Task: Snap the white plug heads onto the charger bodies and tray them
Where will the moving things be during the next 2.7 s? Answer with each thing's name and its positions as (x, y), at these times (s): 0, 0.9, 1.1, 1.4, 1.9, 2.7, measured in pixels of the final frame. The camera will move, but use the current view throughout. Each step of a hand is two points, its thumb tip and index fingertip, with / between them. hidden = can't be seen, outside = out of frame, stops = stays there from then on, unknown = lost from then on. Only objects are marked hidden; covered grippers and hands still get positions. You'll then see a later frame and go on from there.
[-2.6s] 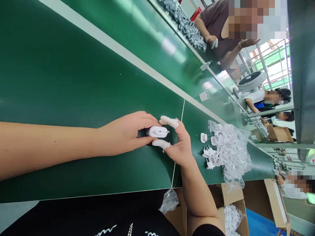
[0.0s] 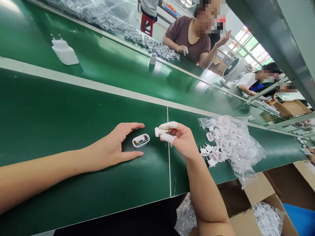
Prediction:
white charger body: (141, 140) (140, 141) (139, 140) (138, 141) (139, 141) (131, 146)
white two-pin plug head: (159, 132) (141, 138) (138, 138) (137, 139) (141, 139) (136, 144)
left hand: (142, 150)/(144, 127) (141, 144)/(147, 140) (140, 145)/(146, 143) (139, 145)/(145, 144) (140, 145)/(148, 140) (125, 149)/(141, 136)
right hand: (156, 137)/(160, 129) (144, 138)/(139, 133) (143, 138)/(138, 134) (142, 138)/(137, 136) (143, 139)/(141, 137) (143, 147)/(140, 140)

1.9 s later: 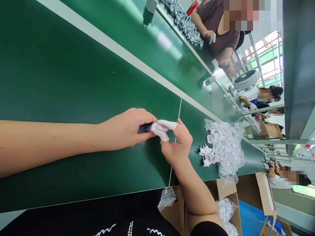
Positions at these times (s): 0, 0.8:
white charger body: (153, 128) (157, 137)
white two-pin plug head: (157, 128) (163, 136)
left hand: (155, 134)/(160, 129) (148, 138)/(173, 130)
right hand: (159, 128)/(157, 126) (166, 140)/(170, 134)

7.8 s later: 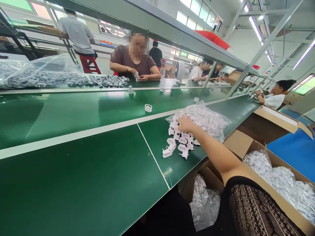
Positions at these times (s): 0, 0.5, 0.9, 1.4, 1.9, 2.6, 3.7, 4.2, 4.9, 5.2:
white charger body: (148, 108) (148, 108) (148, 108) (129, 109) (123, 134) (88, 177) (101, 174) (104, 174) (93, 177) (86, 177)
white two-pin plug head: hidden hidden hidden hidden (157, 133) (114, 161) (102, 170) (100, 172) (106, 169) (103, 169)
right hand: (175, 127)/(177, 122) (176, 130)/(170, 128) (175, 129)/(171, 127) (164, 134)/(162, 131) (161, 134)/(156, 129) (111, 161)/(110, 153) (108, 166)/(99, 164) (106, 168)/(98, 171) (109, 168)/(106, 163) (103, 174)/(106, 162)

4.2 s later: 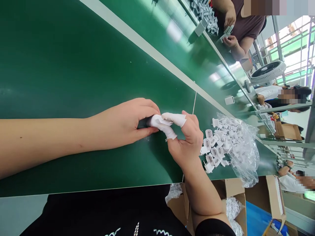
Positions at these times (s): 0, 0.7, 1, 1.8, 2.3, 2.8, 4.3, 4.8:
white charger body: (154, 122) (156, 123) (160, 123) (167, 113) (177, 25) hidden hidden hidden
white two-pin plug head: (159, 121) (161, 120) (160, 118) (154, 108) (159, 16) hidden hidden hidden
white charger body: (230, 100) (230, 100) (230, 100) (230, 100) (230, 100) (230, 100) (152, 125) (155, 126)
white two-pin plug head: hidden hidden hidden hidden (196, 135) (178, 128) (180, 133) (175, 134)
left hand: (158, 130)/(158, 128) (160, 129)/(160, 126) (155, 123)/(162, 117) (158, 119)/(156, 109) (177, 38)/(156, 24) (197, 30)/outside (173, 140)/(171, 134) (171, 140)/(170, 135)
right hand: (164, 121)/(159, 119) (164, 122)/(164, 114) (159, 124)/(166, 114) (175, 132)/(180, 116) (200, 142)/(195, 135) (178, 133)/(176, 123) (184, 133)/(182, 131) (179, 134)/(178, 134)

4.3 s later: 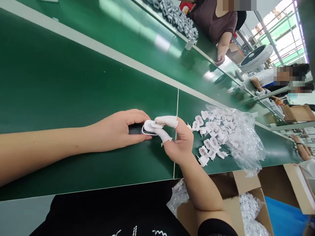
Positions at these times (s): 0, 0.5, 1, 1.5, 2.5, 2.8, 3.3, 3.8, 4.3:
white two-pin plug head: (153, 126) (148, 128) (149, 127) (149, 120) (150, 121) (151, 119) (150, 118) stops
left hand: (152, 136)/(153, 131) (151, 136)/(153, 132) (151, 135)/(153, 132) (149, 131)/(153, 122) (147, 138)/(154, 121) (149, 139)/(155, 120) (148, 140)/(154, 120) (146, 140)/(154, 120) (149, 133)/(151, 118)
right hand: (158, 126)/(154, 123) (156, 128)/(149, 127) (160, 127)/(152, 125) (150, 132)/(155, 119) (151, 138)/(158, 121) (151, 138)/(159, 121) (150, 139)/(158, 121) (152, 138)/(159, 121) (154, 134)/(157, 119)

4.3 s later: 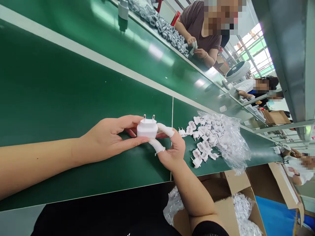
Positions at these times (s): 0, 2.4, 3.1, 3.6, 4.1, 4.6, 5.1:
white two-pin plug head: hidden hidden (179, 123) (179, 123) (172, 119) (179, 121) (169, 117)
right hand: (152, 138)/(156, 125) (169, 128)/(166, 122) (186, 154)/(194, 150) (193, 145)/(193, 136) (173, 123)/(168, 117) (180, 114)/(175, 107) (174, 102)/(163, 107)

